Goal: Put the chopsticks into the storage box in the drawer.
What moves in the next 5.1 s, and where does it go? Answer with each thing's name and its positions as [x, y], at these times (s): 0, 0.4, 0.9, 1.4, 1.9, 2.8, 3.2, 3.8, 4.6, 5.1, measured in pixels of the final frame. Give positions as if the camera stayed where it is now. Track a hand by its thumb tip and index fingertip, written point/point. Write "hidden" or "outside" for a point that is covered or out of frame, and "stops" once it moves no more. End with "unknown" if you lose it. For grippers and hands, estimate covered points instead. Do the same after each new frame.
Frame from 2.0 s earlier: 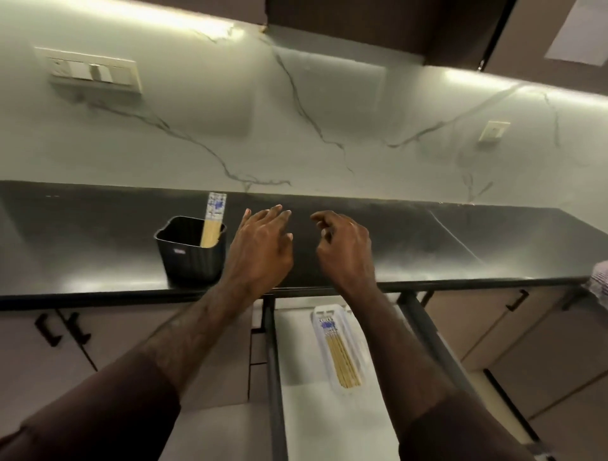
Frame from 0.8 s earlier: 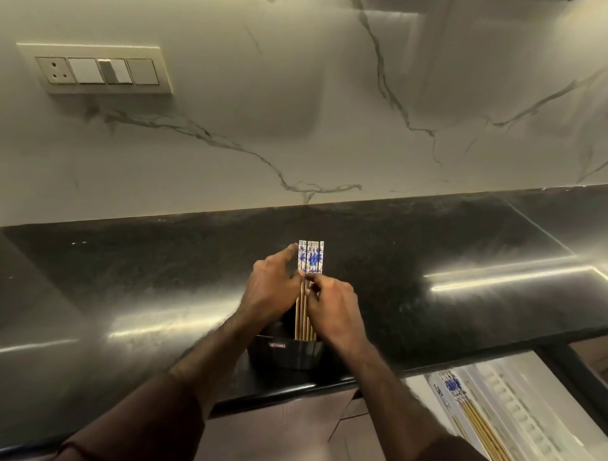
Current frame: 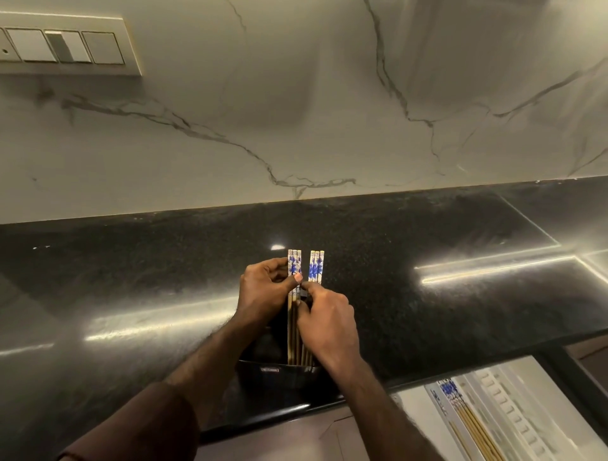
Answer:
bunch of wooden chopsticks with blue-white tops: [294, 304] [288, 295] [294, 264] [472, 459] outside [589, 447] [536, 428] [512, 428] [526, 438] outside
left hand: [300, 278]/[298, 262] [294, 263]/[287, 240] [309, 218]/[294, 161] [521, 428]/[514, 357] outside [595, 426]/[574, 415] [544, 420]/[520, 390] [525, 435]/[511, 397] [532, 437]/[514, 402] [607, 445]/[588, 395]
right hand: [299, 294]/[298, 276] [287, 288]/[289, 282] [289, 311]/[283, 299] outside outside outside [543, 449]/[548, 450] [530, 436]/[523, 432] [547, 436]/[532, 429] outside

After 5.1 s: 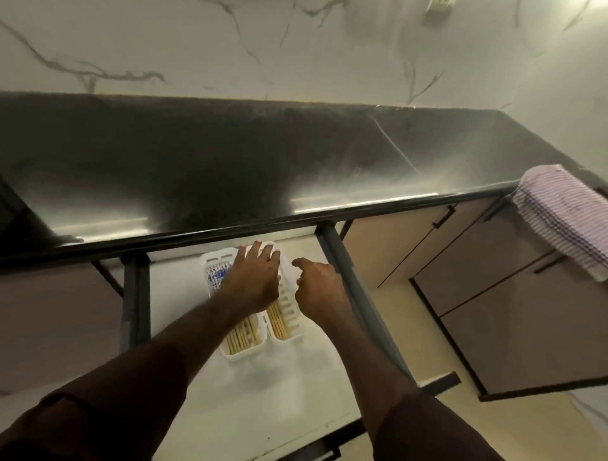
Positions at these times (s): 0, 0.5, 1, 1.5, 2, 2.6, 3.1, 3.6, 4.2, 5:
bunch of wooden chopsticks with blue-white tops: outside outside outside outside outside outside outside outside [103, 301] [312, 279]
left hand: [281, 280]/[282, 246] [215, 257]/[212, 177] outside outside outside outside outside outside [29, 149]/[72, 110] [307, 220]/[306, 208]
right hand: [290, 281]/[291, 263] [286, 273]/[281, 235] outside outside outside outside outside outside [122, 425]/[131, 418] [329, 345]/[318, 343]

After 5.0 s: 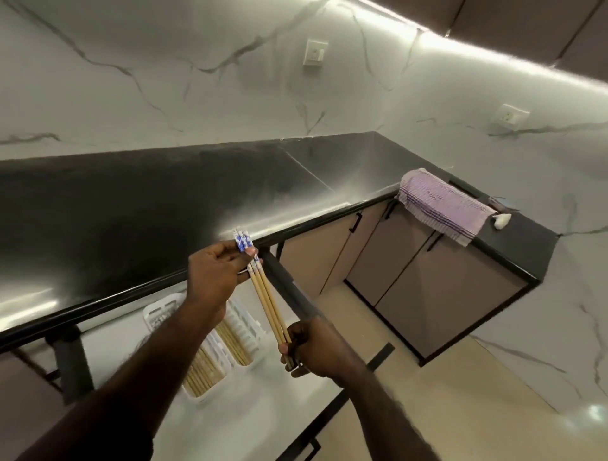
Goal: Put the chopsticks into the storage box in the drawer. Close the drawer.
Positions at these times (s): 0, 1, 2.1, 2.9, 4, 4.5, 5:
bunch of wooden chopsticks with blue-white tops: [265, 298] [245, 320] [235, 328] [237, 323] stops
left hand: [251, 251]/[248, 241] [236, 306]/[235, 302] [234, 328]/[234, 325] [233, 326]/[234, 301] outside outside outside
right hand: [291, 347]/[282, 349] [255, 341]/[261, 338] [245, 333]/[245, 337] [238, 333]/[242, 328] outside outside outside

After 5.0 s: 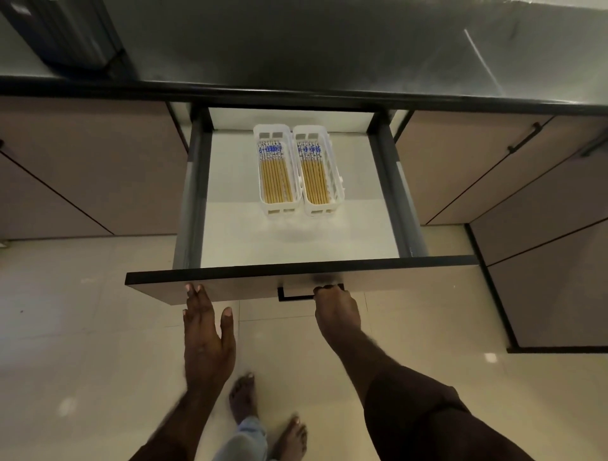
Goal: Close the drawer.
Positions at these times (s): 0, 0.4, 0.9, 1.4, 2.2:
kitchen drawer with black handle: [297, 209] [296, 182] [293, 155] stops
left hand: [228, 311]/[199, 285] [231, 268]/[208, 245] [234, 199]/[211, 176] [243, 154]/[222, 126] [238, 140]/[213, 114]
right hand: [320, 306]/[319, 300] [317, 268]/[315, 261] [310, 205]/[309, 204] [303, 155]/[303, 155] [303, 147]/[300, 139]

